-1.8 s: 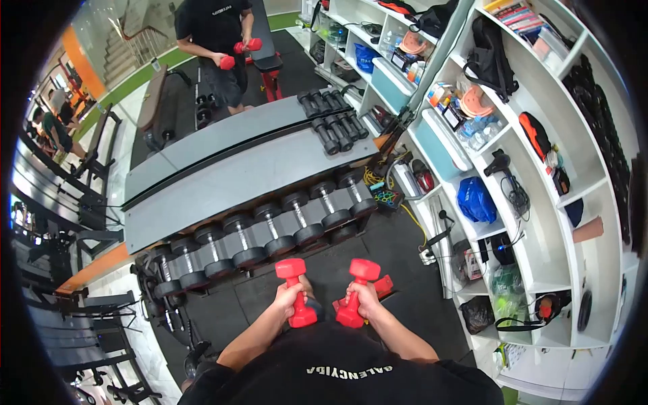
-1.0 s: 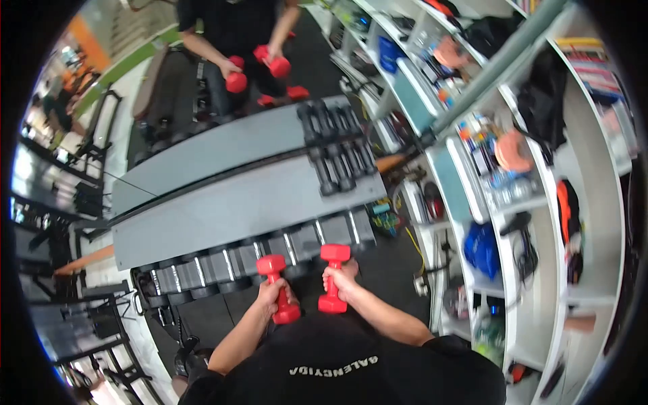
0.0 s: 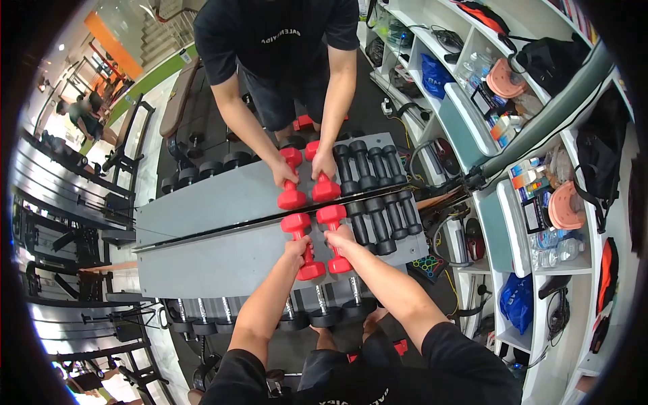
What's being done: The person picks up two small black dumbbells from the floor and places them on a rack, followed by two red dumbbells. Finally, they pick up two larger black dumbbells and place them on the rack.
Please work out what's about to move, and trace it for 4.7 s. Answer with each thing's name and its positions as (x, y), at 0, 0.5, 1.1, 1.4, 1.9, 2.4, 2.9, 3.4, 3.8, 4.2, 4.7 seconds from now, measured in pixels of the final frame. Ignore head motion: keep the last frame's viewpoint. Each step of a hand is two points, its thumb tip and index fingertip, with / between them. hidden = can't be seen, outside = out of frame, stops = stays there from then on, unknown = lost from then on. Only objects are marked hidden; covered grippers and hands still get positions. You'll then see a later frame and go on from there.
left hand: (311, 240)/(309, 241) (317, 238)/(316, 241) (317, 237)/(316, 240) (313, 247)/(308, 245) (275, 352)/(289, 353) (288, 398)/(300, 388) outside outside outside outside outside
right hand: (326, 234)/(328, 236) (327, 232)/(331, 237) (326, 231)/(331, 237) (326, 236)/(339, 234) (335, 343)/(335, 336) (310, 372)/(308, 371) outside outside outside outside outside

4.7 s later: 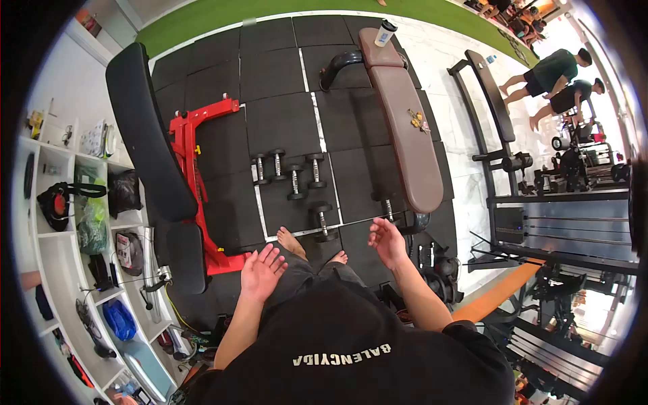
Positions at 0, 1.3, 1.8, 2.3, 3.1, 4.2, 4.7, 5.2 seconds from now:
small black dumbbell with chrome handle: (260, 168) (260, 168) (260, 168) (247, 162) (196, 138) hidden hidden hidden
small black dumbbell with chrome handle: (277, 165) (277, 165) (277, 165) (282, 152) (302, 95) hidden hidden (265, 181)
left hand: (255, 251)/(271, 246) (270, 177)/(279, 179) (261, 169)/(260, 172) unknown
right hand: (387, 220)/(376, 220) (342, 130)/(339, 135) (279, 154)/(281, 156) unknown

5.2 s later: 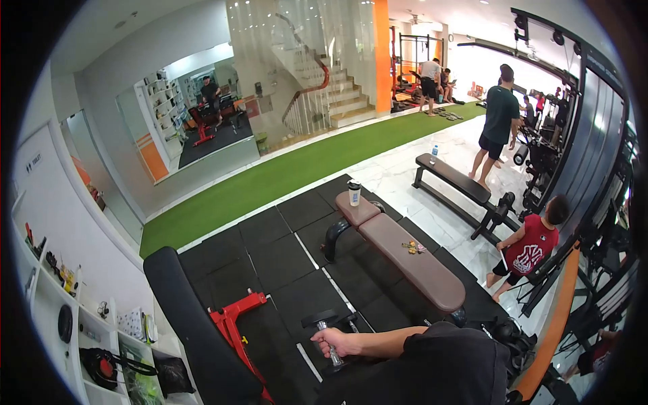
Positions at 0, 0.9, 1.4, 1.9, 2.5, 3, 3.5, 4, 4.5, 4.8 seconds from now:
small black dumbbell with chrome handle: (329, 342) (241, 377) outside outside hidden hidden hidden hidden hidden hidden
left hand: (270, 404)/outside outside outside outside unknown
right hand: (310, 339)/(320, 338) (231, 386)/(232, 378) outside outside unknown

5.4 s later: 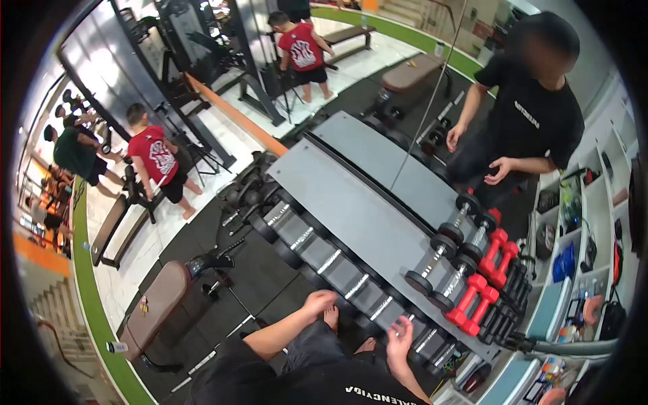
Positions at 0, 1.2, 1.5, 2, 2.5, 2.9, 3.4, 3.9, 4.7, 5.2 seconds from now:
left hand: (334, 296)/(336, 296) (256, 372)/(266, 368) (230, 361)/(239, 359) (213, 361)/(219, 356) (193, 368)/(198, 362) (191, 383)/(194, 375) (188, 392)/(188, 386) (181, 401)/(179, 394) (172, 401)/(168, 390) outside
right hand: (390, 329)/(402, 317) (317, 369)/(312, 365) (276, 361)/(273, 357) (235, 333)/(234, 332) (188, 304)/(189, 307) (185, 326)/(188, 330) (179, 355)/(182, 355) (171, 360)/(174, 359) (139, 342)/(143, 344) (148, 373)/(152, 374)

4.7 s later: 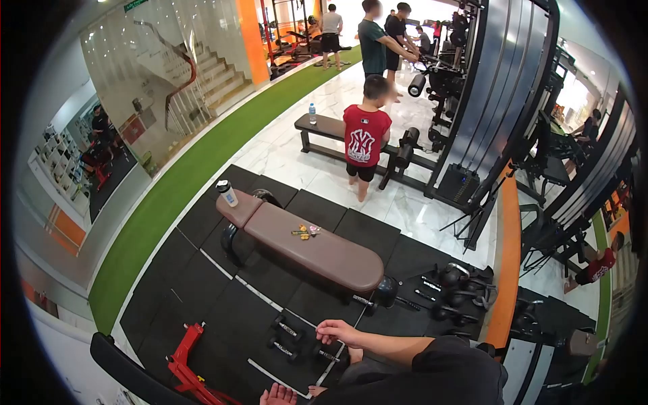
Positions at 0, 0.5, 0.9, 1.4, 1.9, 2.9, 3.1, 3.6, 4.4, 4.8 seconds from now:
left hand: (264, 392)/(276, 385) (237, 387)/(246, 384) (221, 376)/(227, 374) (219, 386)/(224, 381) (230, 371)/(236, 365) (208, 360)/(214, 356) (208, 355)/(214, 351) (237, 356)/(244, 355) (281, 343)/(283, 345) (282, 342)/(283, 344)
right hand: (320, 331)/(316, 332) (285, 360)/(284, 360) (278, 372)/(278, 371) (274, 361)/(275, 359) (270, 313)/(270, 314) (261, 313)/(260, 317) (259, 305)/(257, 311) (271, 299)/(273, 304) (281, 329)/(283, 330) (282, 330)/(284, 330)

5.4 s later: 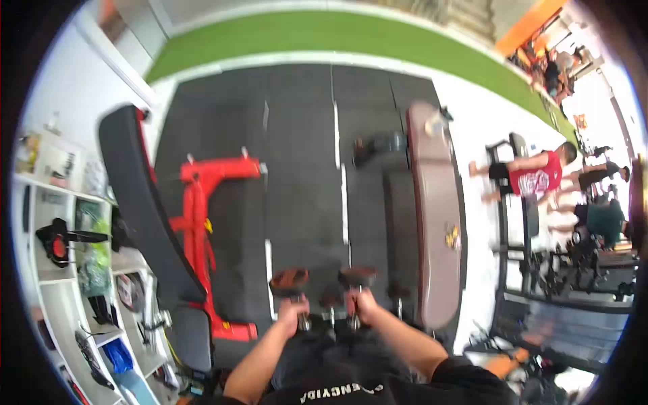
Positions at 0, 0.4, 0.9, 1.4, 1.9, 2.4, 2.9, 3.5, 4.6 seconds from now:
larger black dumbbell with chrome handle: (297, 302) (315, 361) outside outside outside outside outside outside outside
larger black dumbbell with chrome handle: (355, 301) (375, 326) (345, 391) outside outside outside outside stops
left hand: (308, 307)/(304, 299) (320, 351)/(317, 355) outside outside outside outside outside outside outside
right hand: (346, 293)/(352, 297) (356, 321)/(369, 321) (330, 391)/(338, 387) outside outside outside outside stops

